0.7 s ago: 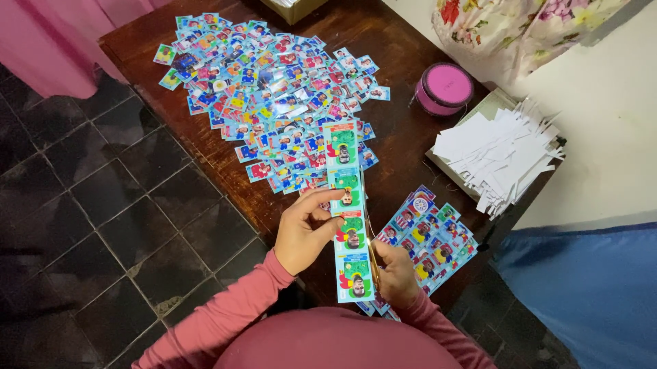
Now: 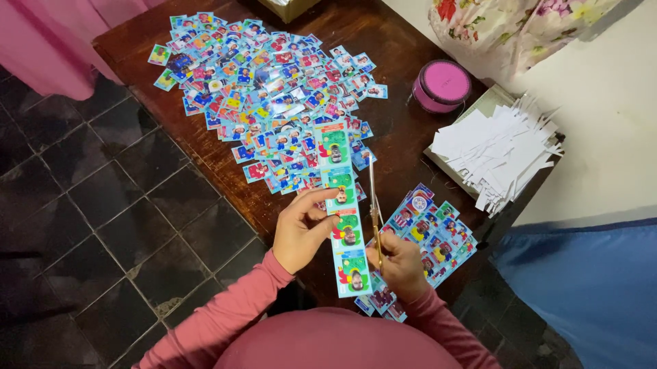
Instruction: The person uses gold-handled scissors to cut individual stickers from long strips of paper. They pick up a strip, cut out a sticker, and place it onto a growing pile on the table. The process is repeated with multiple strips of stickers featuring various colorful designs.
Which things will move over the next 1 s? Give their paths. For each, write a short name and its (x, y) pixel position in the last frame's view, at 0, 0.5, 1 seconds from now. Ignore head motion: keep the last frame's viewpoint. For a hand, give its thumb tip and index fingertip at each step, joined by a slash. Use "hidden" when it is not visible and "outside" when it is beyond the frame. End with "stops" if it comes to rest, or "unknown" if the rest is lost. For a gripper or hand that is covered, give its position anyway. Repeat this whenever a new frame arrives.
gold-handled scissors: (375, 215) (413, 204) (429, 209)
strip of green stickers: (344, 210) (297, 231) (308, 235)
left hand: (334, 222)/(335, 195) (301, 241)/(295, 230) (386, 197)/(381, 181)
right hand: (364, 250)/(368, 251) (406, 232)/(423, 227) (428, 236)/(454, 217)

